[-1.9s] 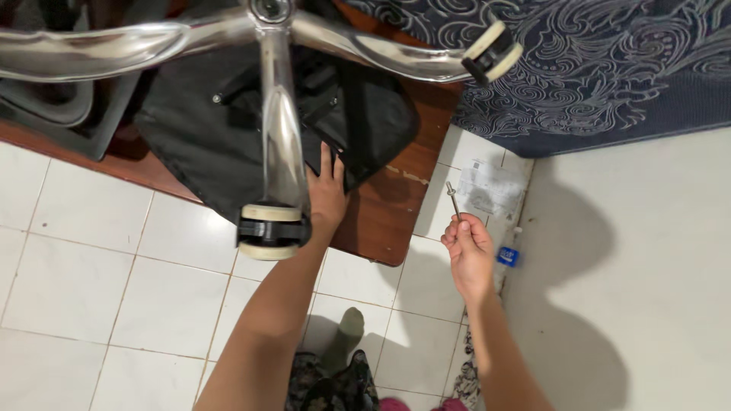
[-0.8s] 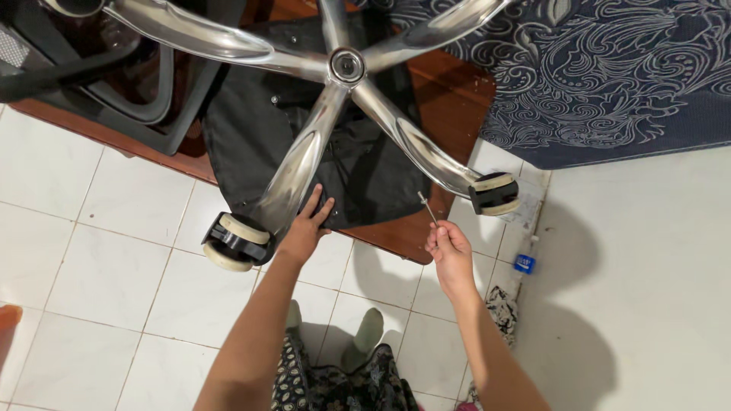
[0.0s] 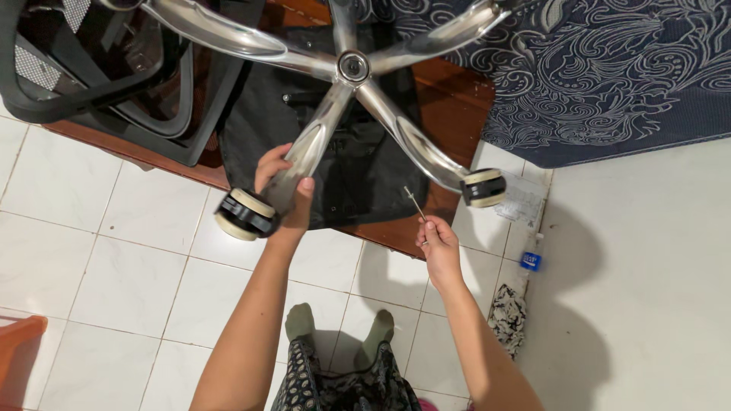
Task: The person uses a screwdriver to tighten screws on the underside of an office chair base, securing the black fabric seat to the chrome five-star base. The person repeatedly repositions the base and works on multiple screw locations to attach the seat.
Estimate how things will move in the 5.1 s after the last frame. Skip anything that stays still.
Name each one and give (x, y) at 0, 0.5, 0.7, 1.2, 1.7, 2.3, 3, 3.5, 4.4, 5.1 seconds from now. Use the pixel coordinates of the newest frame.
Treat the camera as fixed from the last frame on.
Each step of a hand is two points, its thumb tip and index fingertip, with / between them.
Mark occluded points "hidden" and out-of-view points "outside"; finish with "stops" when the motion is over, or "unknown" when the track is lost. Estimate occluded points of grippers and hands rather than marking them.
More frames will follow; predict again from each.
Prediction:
office chair seat with chrome five-star base: (340, 94) (339, 95) (341, 90) (355, 76) (352, 71) (318, 76) (345, 88) (322, 94) (337, 82) (337, 82)
metal hex key: (418, 208) (419, 209) (422, 203) (429, 202) (443, 210) (456, 205) (399, 212) (383, 194) (368, 152) (360, 145)
small silver screw: (409, 192) (409, 192) (412, 188) (422, 186) (436, 194) (450, 191) (389, 196) (370, 180) (357, 148) hidden
left hand: (315, 177)/(289, 159) (295, 171)/(275, 168) (293, 161)/(274, 159) (265, 94)/(249, 70) (256, 128)/(270, 136) (412, 182)/(421, 161) (356, 210)/(345, 192) (273, 200)/(243, 163) (371, 205)/(356, 174) (372, 205)/(355, 172)
right hand: (428, 223)/(420, 221) (428, 222)/(421, 219) (431, 218)/(423, 216) (439, 217)/(430, 214) (450, 224)/(442, 222) (465, 219)/(456, 216) (410, 227)/(403, 226) (396, 207)/(390, 207) (384, 162)/(382, 158) (356, 142)/(359, 139)

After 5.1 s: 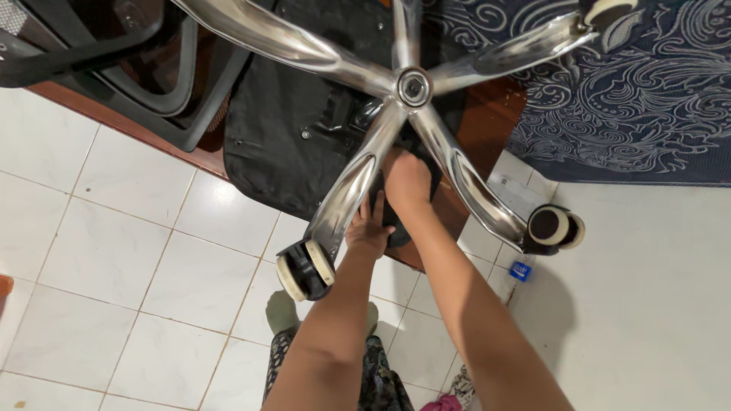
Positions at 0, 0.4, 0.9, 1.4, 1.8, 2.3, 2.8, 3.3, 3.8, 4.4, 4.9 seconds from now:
right hand: (389, 165)/(392, 161) (398, 169)/(406, 166) (400, 176)/(399, 168) (392, 180)/(395, 166) (409, 181)/(401, 177) (401, 175)/(400, 171) (399, 176)/(402, 170) (400, 172)/(405, 161) (398, 178)/(401, 159) (398, 177)/(403, 174) (400, 176)/(398, 169)

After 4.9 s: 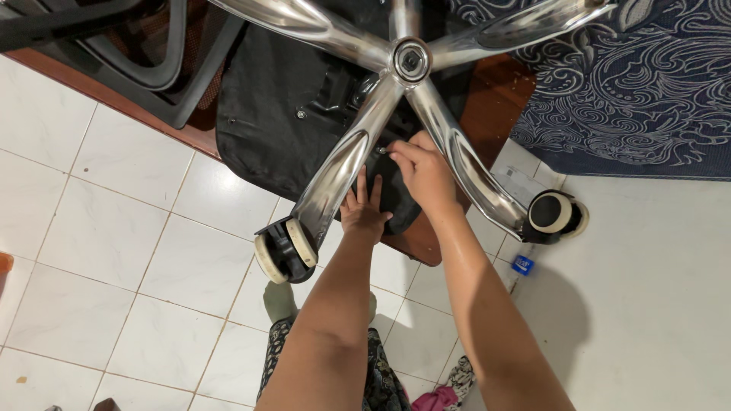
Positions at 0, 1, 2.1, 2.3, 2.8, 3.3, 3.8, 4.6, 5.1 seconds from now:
right hand: (394, 155)/(392, 148) (396, 149)/(394, 142) (392, 150)/(396, 143) (394, 150)/(395, 138) (395, 154)/(395, 142) (398, 149)/(394, 142) (392, 155)/(388, 152) (407, 148)/(402, 146) (393, 142)/(391, 122)

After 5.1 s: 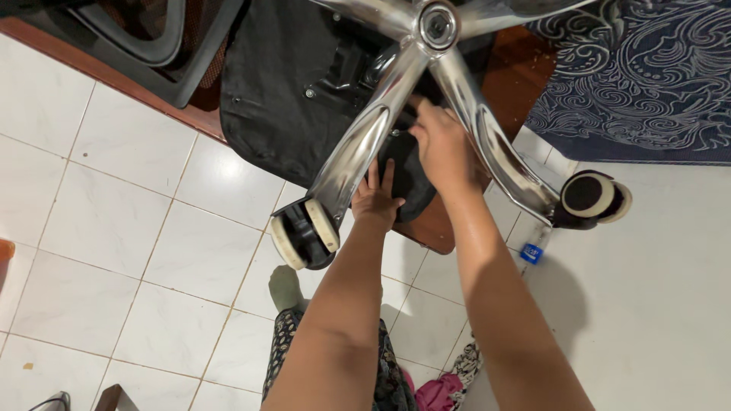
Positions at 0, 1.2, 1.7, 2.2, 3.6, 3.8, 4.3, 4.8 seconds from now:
metal hex key: (408, 130) (405, 126) (424, 164) (414, 182) stops
right hand: (416, 130)/(414, 108) (416, 124)/(410, 113) (428, 142)/(424, 138) (401, 133)/(397, 132) (397, 139)/(400, 124) (401, 130)/(393, 123) stops

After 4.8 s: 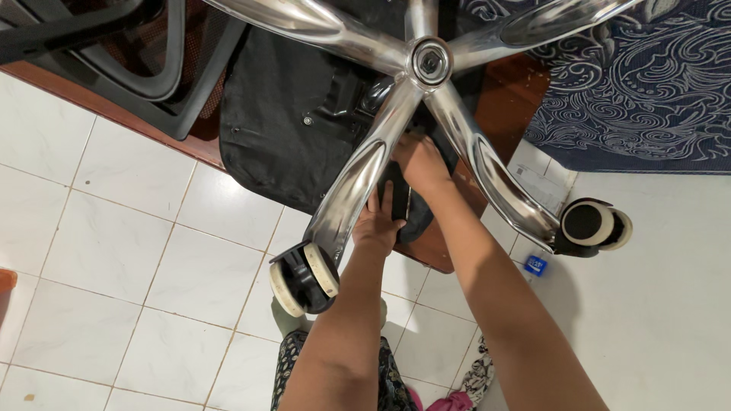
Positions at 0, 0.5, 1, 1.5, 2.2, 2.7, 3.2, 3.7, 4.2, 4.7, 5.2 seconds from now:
metal hex key: (408, 203) (408, 203) (408, 203) (415, 164) (407, 155) (410, 150) (402, 152) (399, 158) stops
right hand: (395, 153)/(390, 150) (396, 154)/(395, 147) (392, 151)/(393, 140) (415, 166)/(416, 157) (426, 153)/(424, 151) (430, 146)/(428, 141) (415, 170)/(405, 147) (395, 171)/(400, 154) (402, 160)/(399, 143) (390, 164)/(399, 153) (394, 177)/(385, 173)

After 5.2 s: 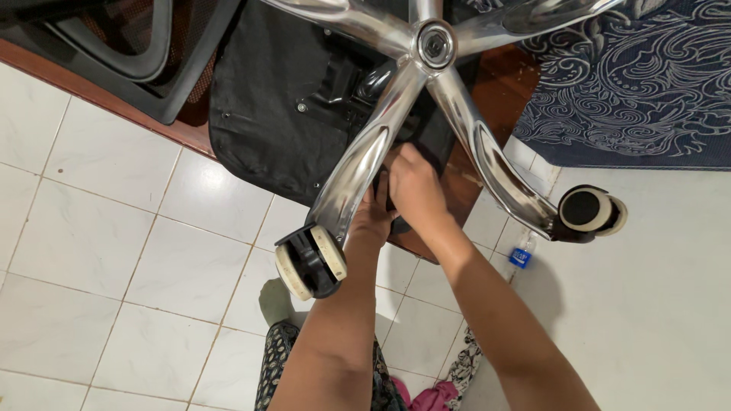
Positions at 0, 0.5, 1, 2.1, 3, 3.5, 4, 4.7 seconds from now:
right hand: (395, 165)/(386, 162) (404, 157)/(406, 142) (399, 162)/(394, 140) (396, 151)/(398, 144) (418, 127)/(413, 116) (425, 140)/(424, 126) (415, 143)/(425, 145) (406, 161)/(416, 148)

